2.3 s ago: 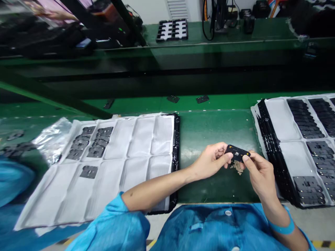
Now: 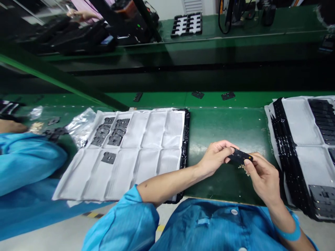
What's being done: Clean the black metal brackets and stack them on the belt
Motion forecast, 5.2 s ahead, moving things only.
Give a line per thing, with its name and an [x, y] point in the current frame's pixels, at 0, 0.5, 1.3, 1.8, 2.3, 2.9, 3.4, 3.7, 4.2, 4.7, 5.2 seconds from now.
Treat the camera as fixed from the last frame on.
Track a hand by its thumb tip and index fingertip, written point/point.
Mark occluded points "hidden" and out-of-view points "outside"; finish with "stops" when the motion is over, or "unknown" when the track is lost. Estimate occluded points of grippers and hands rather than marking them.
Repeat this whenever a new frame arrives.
black metal bracket: [240, 157] [244, 159] [242, 159] [242, 160] [241, 161] [242, 162] [239, 160] [234, 157] [220, 134] [219, 130] [219, 130]
black metal bracket: [198, 94] [198, 94] [198, 94] [198, 94] [198, 94] [198, 94] [198, 94] [198, 94] [198, 94] [226, 88] [247, 96]
left hand: [236, 151]/[236, 152] [243, 156]/[241, 156] [238, 156]/[236, 156] [238, 156]/[237, 156] [239, 157]/[237, 158] [240, 158]/[238, 159] [236, 158]/[234, 161] [229, 153]/[229, 158] [215, 133]/[216, 135] [223, 98]/[228, 93] [239, 101]/[237, 109]
right hand: [245, 160]/[242, 164] [251, 158]/[246, 156] [250, 157]/[241, 155] [249, 160]/[243, 157] stops

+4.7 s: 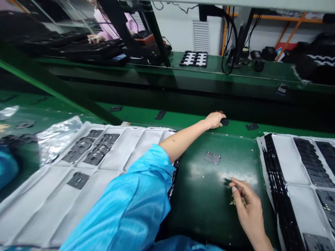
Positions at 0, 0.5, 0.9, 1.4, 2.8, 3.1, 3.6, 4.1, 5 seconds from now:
black metal bracket: [224, 121] [242, 138] [260, 207] [256, 211] [247, 216] [246, 217] [246, 213] [258, 208] [257, 210]
left hand: [220, 125]/[224, 120] [235, 132]/[233, 138] [247, 192]/[241, 197] [240, 197]/[233, 200] [233, 193]/[226, 201] [231, 193]/[225, 199] [229, 199]/[229, 201] [225, 192]/[235, 196] [243, 191]/[241, 187]
right hand: [234, 188]/[230, 182] [246, 188]/[243, 179] [255, 188]/[247, 182] [251, 191]/[245, 190] [248, 201]/[244, 214] [246, 202]/[243, 216] [248, 199]/[245, 213] [257, 195]/[251, 209] [253, 196]/[248, 208]

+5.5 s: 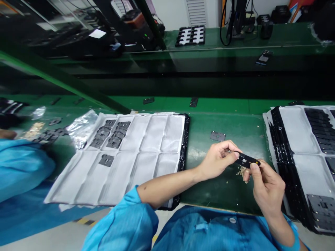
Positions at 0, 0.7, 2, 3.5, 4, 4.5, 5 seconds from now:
black metal bracket: [247, 160] [248, 165] [242, 165] [233, 161] [218, 137] stops
left hand: [244, 157]/[239, 157] [247, 160]/[240, 164] [240, 161]/[236, 164] [228, 157]/[227, 156] [213, 136]/[213, 135] [215, 141]/[218, 134] [215, 141]/[218, 134]
right hand: [252, 166]/[248, 176] [255, 166]/[249, 161] [250, 163]/[243, 159] [241, 162]/[238, 158] [239, 163]/[234, 164] [226, 156]/[221, 145] [226, 168]/[221, 156]

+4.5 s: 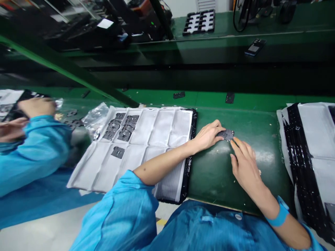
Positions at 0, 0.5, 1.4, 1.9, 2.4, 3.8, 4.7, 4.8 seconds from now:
black metal bracket: [179, 95] [179, 95] [179, 95] [187, 93] [216, 104] [266, 176] [258, 172] [259, 172]
left hand: [223, 139]/[226, 131] [223, 138]/[226, 131] [254, 195]/[263, 167] [197, 98]/[193, 94] [210, 102]/[209, 105] [250, 171]/[239, 176] [245, 168]/[234, 173] [245, 169]/[234, 173]
right hand: [234, 154]/[229, 143] [233, 166]/[228, 154] [261, 161]/[256, 157] [255, 161]/[249, 157] [253, 165]/[246, 158] outside outside outside

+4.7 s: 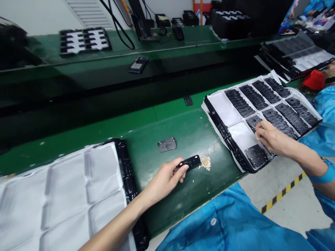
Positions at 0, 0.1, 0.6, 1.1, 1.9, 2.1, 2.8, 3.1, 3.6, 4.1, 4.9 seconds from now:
black metal bracket: [190, 162] [191, 163] [183, 162] [174, 162] [169, 162] [172, 166] [184, 168] [186, 166] [186, 164] [188, 162] [190, 162]
left hand: [189, 165]/[184, 175] [190, 166]/[184, 176] [183, 165]/[178, 176] [175, 165]/[171, 176] [175, 165]/[170, 176] [179, 167]/[174, 178] [187, 172]/[186, 181] [188, 171]/[185, 181] [188, 168]/[184, 179] [190, 167]/[188, 177] [190, 167]/[187, 177]
right hand: [257, 136]/[259, 141] [261, 134]/[264, 139] [227, 150]/[224, 157] [227, 123]/[226, 125] [223, 138]/[225, 143] [215, 165]/[203, 169] [197, 163]/[192, 162] [198, 159]/[194, 164] [199, 160]/[194, 162] [199, 157]/[195, 161] [201, 158]/[197, 161]

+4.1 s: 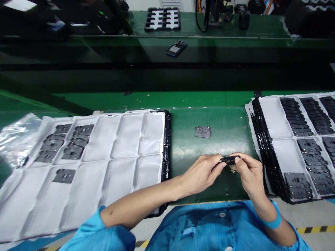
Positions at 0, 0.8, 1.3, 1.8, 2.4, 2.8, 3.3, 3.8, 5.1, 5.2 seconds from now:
left hand: [224, 163]/[219, 171] [223, 163]/[218, 171] [222, 160]/[218, 167] [216, 157]/[211, 167] [217, 159]/[212, 166] [212, 170]/[215, 168] [215, 154]/[221, 156] [218, 153]/[222, 154] [218, 153]/[225, 156] [218, 154]/[225, 157]
right hand: [235, 158]/[228, 159] [234, 158]/[227, 159] [232, 161]/[227, 156] [229, 164]/[229, 176] [228, 164]/[226, 173] [230, 162]/[228, 170] [229, 160]/[227, 167] [227, 159]/[227, 166] [230, 162]/[228, 161] [230, 162]/[227, 160]

